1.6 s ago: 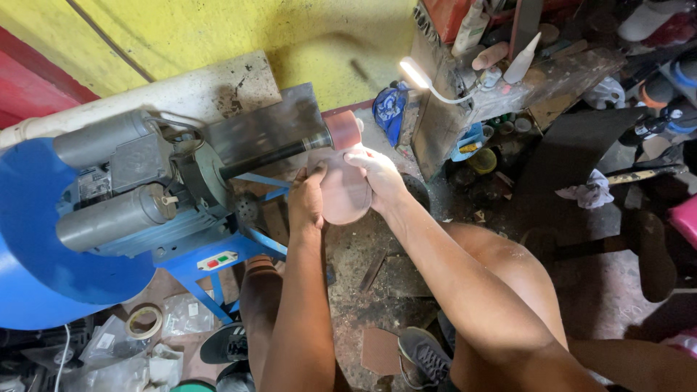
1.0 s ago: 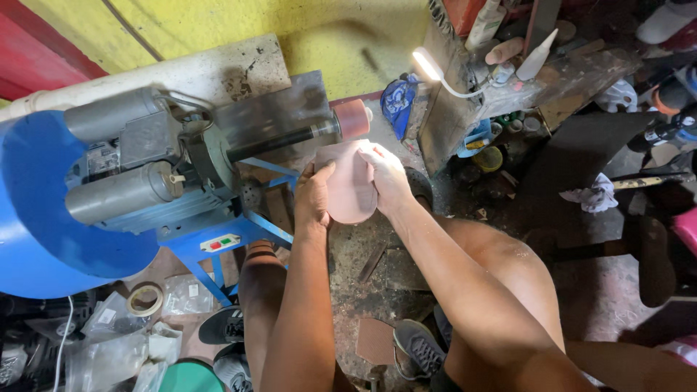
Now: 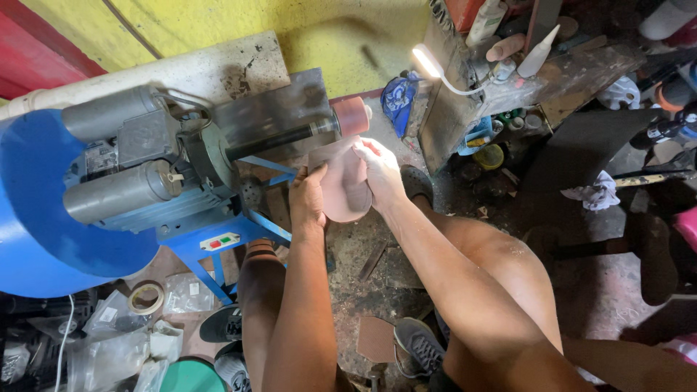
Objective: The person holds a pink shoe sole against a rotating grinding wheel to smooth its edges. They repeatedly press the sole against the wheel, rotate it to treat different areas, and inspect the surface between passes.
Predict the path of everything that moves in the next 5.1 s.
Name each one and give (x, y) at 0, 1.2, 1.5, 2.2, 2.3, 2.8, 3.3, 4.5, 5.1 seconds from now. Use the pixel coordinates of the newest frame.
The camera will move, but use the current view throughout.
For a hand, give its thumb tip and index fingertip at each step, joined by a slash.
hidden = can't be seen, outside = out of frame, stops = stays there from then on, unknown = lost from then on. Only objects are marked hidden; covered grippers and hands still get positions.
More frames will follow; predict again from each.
pink shoe sole: (344, 181) (337, 171) (344, 173) (345, 165) (345, 166) (350, 201) (351, 189) (344, 180) (344, 176)
left hand: (324, 164)/(325, 154) (312, 173)/(322, 171) (326, 186)/(325, 181) (345, 165)/(348, 174) (345, 167)/(342, 178) (344, 173)/(332, 169) (337, 177)/(336, 168) (329, 165)/(328, 156) (329, 160)/(331, 152)
right hand: (358, 147)/(351, 143) (361, 145)/(356, 137) (357, 160)/(349, 149) (361, 181)/(349, 157) (362, 183)/(348, 158) (355, 182)/(347, 176) (364, 157)/(357, 153) (360, 145)/(355, 142) (356, 148)/(350, 141)

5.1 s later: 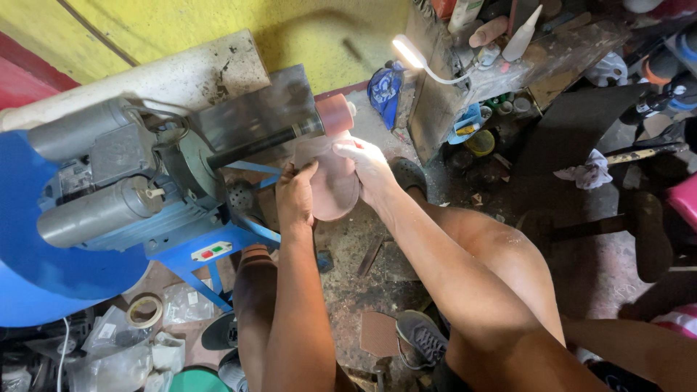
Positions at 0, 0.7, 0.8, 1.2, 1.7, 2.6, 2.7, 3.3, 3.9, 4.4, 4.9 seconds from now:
pink shoe sole: (329, 176) (331, 178) (327, 174) (321, 164) (321, 167) (332, 167) (334, 172) (305, 147) (300, 141) (308, 146) (311, 146)
left hand: (312, 161)/(313, 153) (313, 163)/(312, 153) (309, 160)/(307, 150) (310, 161)/(309, 151) (310, 164)/(305, 149) (317, 188)/(313, 185) (316, 189)/(315, 186) (308, 154)/(300, 145) (303, 150)/(296, 140) (304, 158)/(295, 143) (307, 158)/(302, 146)
right hand: (338, 148)/(332, 141) (342, 150)/(336, 142) (337, 156)/(335, 147) (332, 156)/(325, 135) (331, 157)/(322, 133) (351, 168)/(344, 160) (345, 168)/(338, 161) (335, 153)/(332, 144) (335, 147)/(329, 130) (354, 148)/(350, 151) (340, 153)/(344, 152)

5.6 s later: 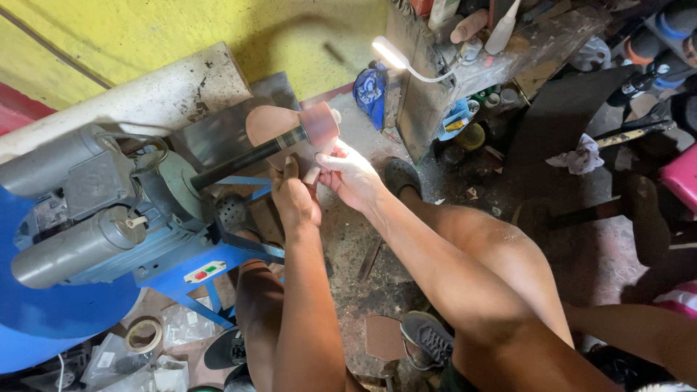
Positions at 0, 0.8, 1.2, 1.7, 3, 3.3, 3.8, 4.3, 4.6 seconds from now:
pink shoe sole: (286, 147) (287, 158) (286, 160) (295, 163) (296, 161) (300, 163) (293, 154) stops
left hand: (289, 159)/(284, 144) (307, 164)/(299, 160) (304, 165)/(298, 156) (315, 172)/(303, 162) (314, 170)/(301, 156) (313, 172)/(307, 158) (289, 157)/(289, 147) (293, 157)/(288, 145) (296, 161)/(288, 148)
right hand: (319, 154)/(314, 141) (322, 158)/(323, 148) (318, 159)/(314, 146) (331, 166)/(323, 145) (328, 163)/(323, 141) (328, 165)/(323, 137) (318, 153)/(315, 141) (323, 155)/(321, 141) (324, 158)/(319, 135)

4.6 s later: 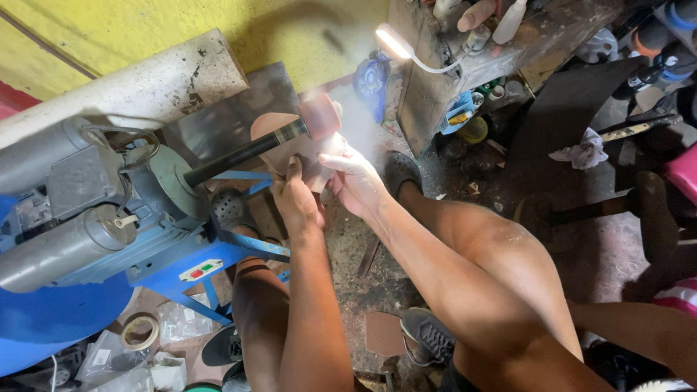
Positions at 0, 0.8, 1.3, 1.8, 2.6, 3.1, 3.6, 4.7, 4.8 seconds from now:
pink shoe sole: (292, 150) (288, 162) (285, 160) (295, 153) (285, 152) (294, 159) (298, 164) (301, 160) (305, 160)
left hand: (293, 159)/(284, 145) (288, 171)/(283, 159) (287, 168)/(284, 155) (296, 166)/(288, 152) (293, 162)/(284, 150) (303, 168)/(292, 155) (300, 172)/(291, 159) (305, 169)/(295, 154) (305, 170)/(293, 157)
right hand: (322, 157)/(317, 132) (317, 161)/(308, 143) (315, 158)/(307, 132) (323, 155)/(321, 131) (318, 155)/(315, 133) (325, 162)/(317, 137) stops

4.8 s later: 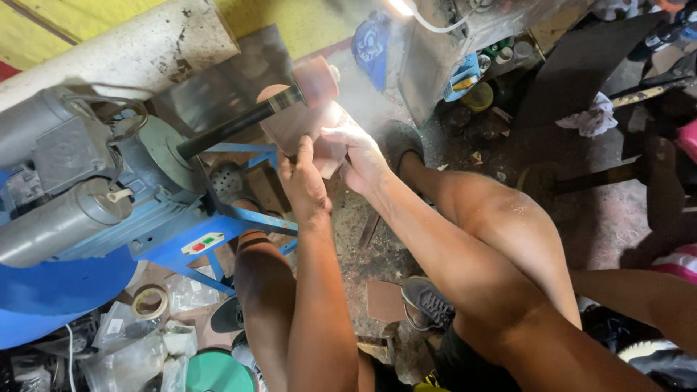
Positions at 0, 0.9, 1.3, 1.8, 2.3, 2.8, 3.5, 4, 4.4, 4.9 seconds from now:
pink shoe sole: (304, 127) (292, 119) (299, 128) (293, 128) (298, 125) (293, 118) (308, 145) (299, 121) (309, 132) (307, 126)
left hand: (304, 139)/(291, 125) (297, 127)/(287, 114) (299, 136)/(290, 121) (288, 134)/(285, 121) (294, 131)/(287, 116) (286, 126)/(286, 114) (298, 147)/(298, 134) (287, 127)/(288, 115) (298, 137)/(296, 121) (297, 132)/(294, 115)
right hand: (329, 134)/(319, 106) (320, 127)/(313, 98) (326, 123)/(319, 105) (318, 132)/(307, 106) (325, 129)/(315, 98) (314, 120)/(304, 96) (332, 131)/(319, 115) (314, 118)/(306, 96) (325, 135)/(312, 106) (327, 127)/(320, 101)

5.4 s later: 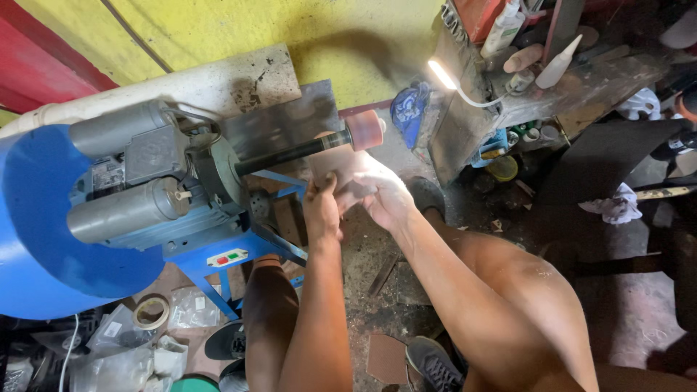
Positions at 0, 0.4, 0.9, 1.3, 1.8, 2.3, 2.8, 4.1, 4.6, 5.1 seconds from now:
pink shoe sole: (341, 170) (332, 158) (342, 165) (346, 188) (342, 182) (341, 173) (341, 182) (345, 182) stops
left hand: (331, 173)/(331, 165) (323, 163)/(323, 153) (335, 170)/(333, 161) (334, 185)/(333, 175) (330, 181)/(329, 171) (327, 171)/(328, 160) (328, 179)/(328, 171) stops
right hand: (356, 172)/(348, 153) (355, 163)/(349, 140) (362, 171)/(356, 143) (365, 172)/(360, 172) (353, 183)/(344, 157) (354, 173)/(346, 143) (353, 175)/(342, 153) (355, 180)/(346, 150) stops

